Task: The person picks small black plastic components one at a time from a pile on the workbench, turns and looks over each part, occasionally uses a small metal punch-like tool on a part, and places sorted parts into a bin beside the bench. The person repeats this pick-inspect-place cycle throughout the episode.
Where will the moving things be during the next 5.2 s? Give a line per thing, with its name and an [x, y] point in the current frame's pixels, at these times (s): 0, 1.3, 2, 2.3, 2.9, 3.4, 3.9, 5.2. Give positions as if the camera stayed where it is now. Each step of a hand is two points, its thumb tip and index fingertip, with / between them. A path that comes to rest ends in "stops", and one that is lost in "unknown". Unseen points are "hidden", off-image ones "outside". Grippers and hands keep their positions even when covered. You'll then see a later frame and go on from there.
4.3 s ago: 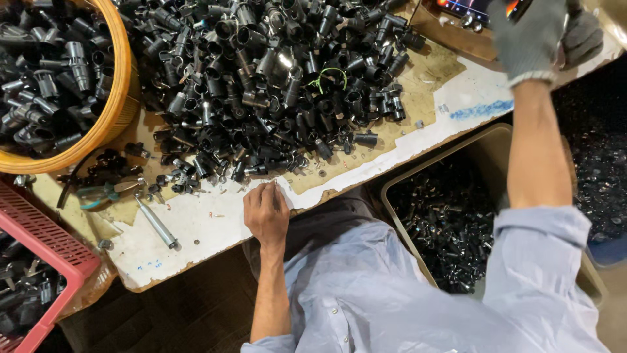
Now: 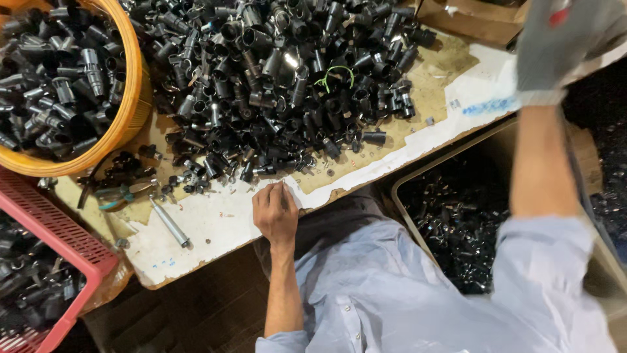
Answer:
left hand: [283, 186]/[280, 182] [299, 187]/[297, 185] [323, 182]/[317, 170] [336, 201]/[333, 188] [112, 348]/outside [89, 336]/outside [93, 337]/outside outside
right hand: [531, 19]/[543, 12] [309, 178]/[305, 168] [189, 280]/[158, 273] [189, 266]/[160, 266] [171, 262]/[155, 258] [171, 259]/[151, 247] [179, 263]/[155, 255] [167, 281]/[153, 272]

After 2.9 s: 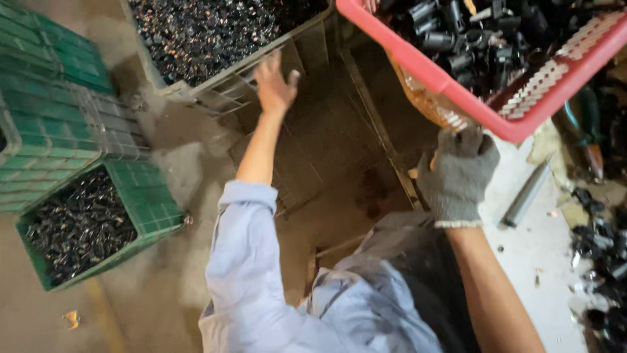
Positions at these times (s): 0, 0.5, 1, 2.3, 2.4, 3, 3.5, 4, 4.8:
handful of small black and copper switch inserts: hidden hidden hidden [242, 3] [277, 26] [556, 253] [586, 270] [612, 293] [603, 298]
left hand: [305, 60]/[281, 28] [300, 11]/outside [297, 15]/outside outside outside [545, 262]/[572, 253] [563, 269]/[604, 257] [611, 265]/outside [608, 254]/[618, 237]
right hand: [427, 154]/[444, 141] [440, 161]/[461, 138] [428, 168]/[448, 142] [410, 154]/[427, 140] [409, 149]/[426, 136] outside [580, 346]/outside [583, 343]/outside [587, 349]/outside

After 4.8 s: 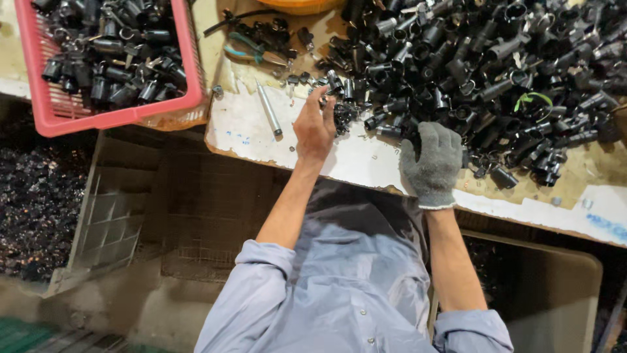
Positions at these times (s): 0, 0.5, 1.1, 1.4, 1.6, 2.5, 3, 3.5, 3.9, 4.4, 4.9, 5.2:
black cylindrical lock housing: hidden hidden [401, 165] [381, 161] [400, 160] [409, 165] [395, 165] [387, 171] [391, 168] hidden hidden hidden
small black and copper insert: hidden [311, 114] [356, 153] [360, 150] [362, 147] [373, 138] [391, 164] [389, 168] [391, 166] hidden hidden hidden
left hand: [335, 92]/[326, 80] [322, 97]/[320, 91] [362, 151]/[359, 147] [365, 160]/[373, 147] [375, 159]/[381, 144] [369, 145]/[375, 129] [387, 170]/[391, 158] [387, 171]/[390, 164] [387, 165]/[388, 158] [370, 147]/[368, 145] [372, 152]/[371, 149] [372, 152]/[371, 150]
right hand: [407, 143]/[421, 125] [400, 134]/[415, 108] [389, 152]/[397, 156] [374, 154]/[383, 153] [387, 150]/[396, 149] [396, 154]/[412, 150] [384, 164]/[402, 144] [381, 167]/[395, 142] [382, 166]/[400, 139] [462, 238]/[452, 235] [456, 261]/[461, 263] [471, 207]/[482, 201]

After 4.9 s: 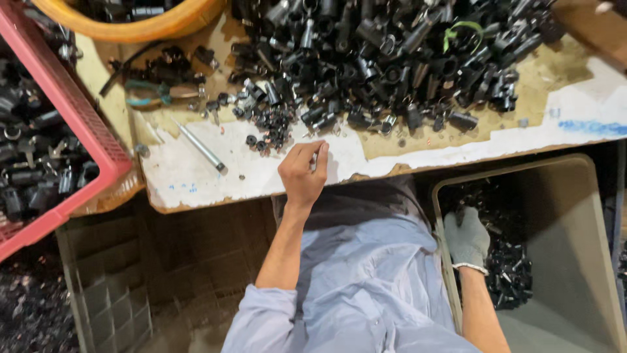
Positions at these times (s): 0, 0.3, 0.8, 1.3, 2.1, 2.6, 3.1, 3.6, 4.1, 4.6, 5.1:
black cylindrical lock housing: hidden hidden [418, 69] [362, 166] [388, 147] [366, 136] [340, 144] [340, 141] hidden hidden hidden
left hand: [325, 144]/[323, 142] [326, 144]/[324, 141] [320, 138]/[318, 135] [279, 145]/[272, 140] [271, 137]/[260, 135] [256, 142]/[248, 137] [316, 149]/[310, 146] [338, 147]/[335, 141] [294, 149]/[292, 149] [300, 147]/[297, 145] [296, 142]/[285, 134]
right hand: [453, 210]/[459, 210] [443, 161]/[451, 152] [412, 72]/[418, 63] [344, 155]/[354, 164] [370, 156]/[363, 130] [341, 137]/[344, 134] [324, 141]/[335, 136] [328, 141]/[328, 122] [355, 149]/[349, 151] [441, 190]/[447, 186] [324, 131]/[319, 111]

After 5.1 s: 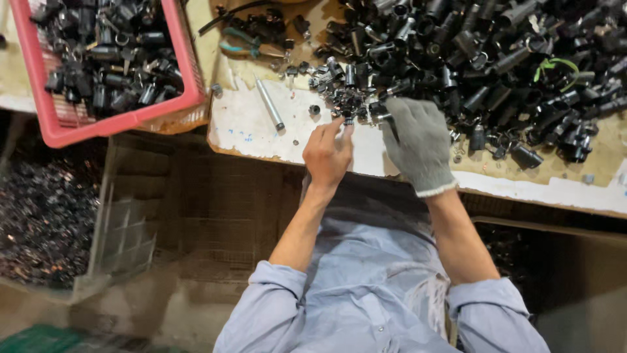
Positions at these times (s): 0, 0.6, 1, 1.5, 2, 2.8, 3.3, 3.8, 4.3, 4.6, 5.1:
black cylindrical lock housing: [389, 122] [402, 118] [381, 141] hidden hidden hidden hidden hidden hidden hidden hidden
black cylindrical lock housing: hidden hidden hidden [421, 125] [413, 162] [396, 159] [415, 164] hidden hidden hidden hidden
small black and copper insert: [348, 121] [344, 121] [347, 130] [350, 130] [351, 131] [396, 157] hidden hidden hidden hidden hidden
left hand: [352, 130]/[345, 119] [349, 128]/[341, 116] [349, 134]/[342, 130] [350, 136]/[342, 132] [352, 137]/[346, 131] [394, 162]/[395, 155] [391, 156]/[392, 147] [303, 161]/[260, 141] [332, 131]/[332, 121] [341, 127]/[341, 127] [344, 121]/[335, 109]
right hand: [386, 124]/[390, 103] [387, 126]/[400, 105] [375, 151]/[387, 131] [415, 135]/[428, 111] [400, 146]/[412, 146] [387, 159]/[396, 136] [403, 162]/[410, 145] [486, 270]/[497, 269] [543, 174]/[544, 153] [399, 100]/[402, 85] [416, 103]/[429, 89]

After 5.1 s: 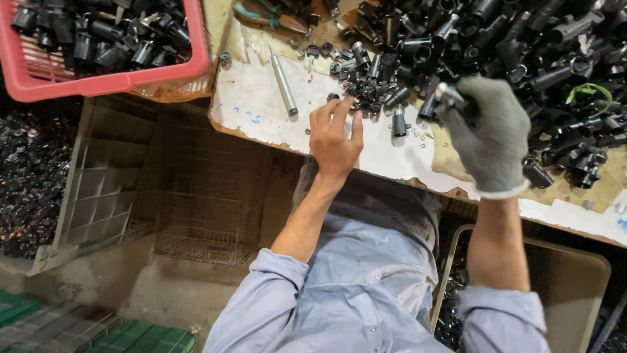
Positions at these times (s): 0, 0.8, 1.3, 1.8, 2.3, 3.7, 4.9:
black cylindrical lock housing: hidden hidden [474, 112] [417, 154] [401, 153] [414, 143] [372, 145]
small black and copper insert: hidden [351, 112] [353, 110] [370, 124] [406, 149] hidden hidden
left hand: [359, 114]/[352, 100] [355, 117]/[349, 107] [355, 117]/[349, 109] [368, 130]/[367, 121] [403, 152]/[405, 145] [303, 25]/[300, 9] [372, 141]/[373, 130]
right hand: [442, 107]/[460, 94] [429, 122]/[440, 105] [454, 95]/[472, 94] [406, 135]/[424, 140] [399, 145]/[413, 120] [401, 132]/[420, 113] [369, 148]/[381, 112]

